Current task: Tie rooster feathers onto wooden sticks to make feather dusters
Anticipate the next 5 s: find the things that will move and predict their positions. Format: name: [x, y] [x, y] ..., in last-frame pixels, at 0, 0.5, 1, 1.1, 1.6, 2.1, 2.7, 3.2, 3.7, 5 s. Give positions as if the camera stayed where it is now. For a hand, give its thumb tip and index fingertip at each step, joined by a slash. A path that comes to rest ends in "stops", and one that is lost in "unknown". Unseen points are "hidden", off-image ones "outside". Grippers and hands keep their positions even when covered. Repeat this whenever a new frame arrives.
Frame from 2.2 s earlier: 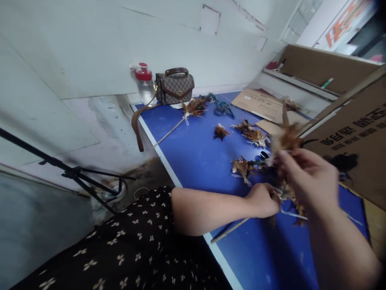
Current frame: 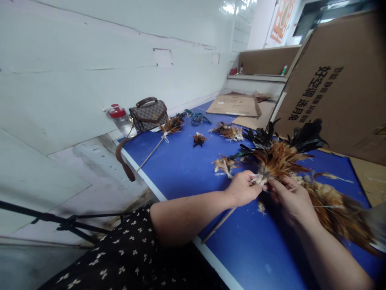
feather duster on wooden stick: [268, 172] [269, 171] [266, 168] [265, 168] [268, 172] [269, 175] [264, 167] [264, 164] [266, 165] [269, 167]
white string: [321, 206] [322, 206] [321, 205] [323, 204] [319, 206] [318, 205] [323, 204] [312, 208] stops
left hand: [267, 189]/[260, 183] [267, 186]/[259, 182] [265, 183]/[257, 180] [265, 184]/[258, 181] [270, 190]/[260, 185] [267, 193]/[260, 188] [261, 179]/[255, 181] [263, 175]/[254, 176] [266, 175]/[255, 180] [263, 170]/[255, 179]
right hand: [265, 175]/[271, 182] [267, 174]/[270, 182] [269, 175]/[278, 178] [270, 176]/[279, 177] [267, 179]/[261, 173] [268, 183]/[259, 181] [267, 181]/[266, 176] [258, 177]/[258, 187] [258, 177]/[260, 187] [260, 180]/[276, 196]

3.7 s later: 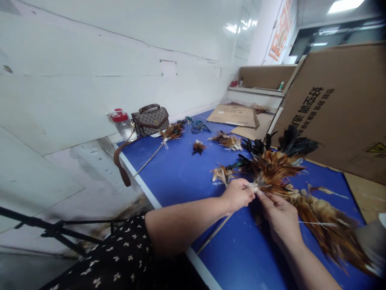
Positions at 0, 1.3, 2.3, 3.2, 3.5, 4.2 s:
feather duster on wooden stick: [263, 177] [266, 180] [269, 186] stops
left hand: [263, 187]/[253, 191] [260, 182]/[253, 191] [258, 194]/[257, 197] [265, 190]/[256, 197] [262, 190]/[258, 197] [263, 195]/[257, 202]
right hand: [256, 189]/[258, 199] [258, 192]/[273, 210] [258, 194]/[275, 214] [263, 188]/[270, 204] [264, 189]/[273, 201] [262, 188]/[274, 205]

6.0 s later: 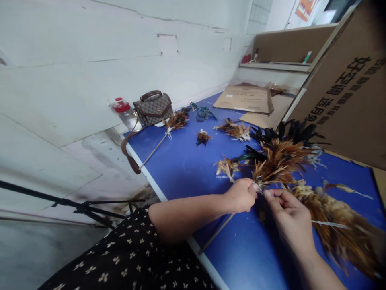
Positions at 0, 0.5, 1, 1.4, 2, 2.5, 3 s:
feather duster on wooden stick: [265, 176] [276, 177] [280, 182] [284, 184] [284, 183] [283, 183] [292, 184]
white string: [320, 222] [322, 225] [328, 228] [329, 227] [333, 228] [330, 226] [323, 275]
left hand: [262, 188]/[255, 194] [274, 187]/[262, 195] [277, 190]/[264, 198] [281, 196]/[265, 205] [278, 192]/[272, 206] [271, 197]/[260, 202] [284, 210]/[274, 209]
right hand: [265, 190]/[265, 195] [268, 195]/[266, 200] [269, 197]/[268, 203] [273, 200]/[269, 208] [278, 198]/[276, 204] [272, 193]/[276, 205] [286, 197]/[290, 215]

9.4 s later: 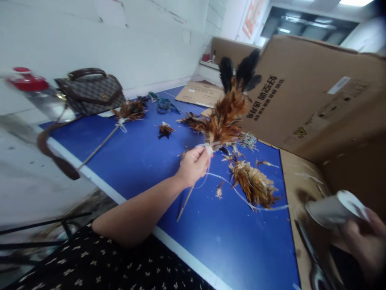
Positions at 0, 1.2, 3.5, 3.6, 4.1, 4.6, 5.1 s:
feather duster on wooden stick: [215, 137] [224, 151] [225, 146] [220, 142] [223, 149] [227, 153] [230, 152]
white string: [236, 192] [226, 160] [225, 189] [215, 198] [217, 200] [220, 202] [220, 194]
left hand: [218, 148]/[212, 158] [221, 161]/[218, 174] [220, 160]/[216, 171] [216, 154]/[210, 165] [224, 157]/[217, 171] [224, 162]/[213, 175] [230, 166]/[218, 171]

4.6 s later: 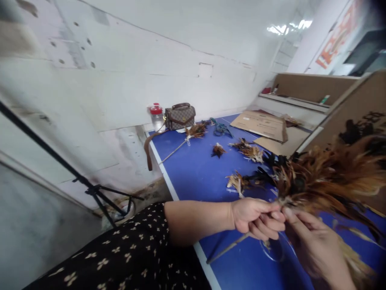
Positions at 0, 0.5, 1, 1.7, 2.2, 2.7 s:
feather duster on wooden stick: [293, 195] [296, 195] [305, 198] [299, 201] [288, 217] [303, 214]
white string: [274, 256] [275, 246] [277, 247] [274, 246] [282, 249] [281, 245]
left hand: [288, 205]/[270, 215] [297, 214]/[275, 213] [296, 219]/[286, 225] [300, 218]/[285, 222] [287, 223]/[319, 231] [302, 219]/[301, 214]
right hand: [283, 215]/[284, 212] [281, 207]/[282, 215] [294, 215]/[290, 224] [292, 210]/[293, 224] [295, 222]/[298, 234] [318, 223]/[304, 226]

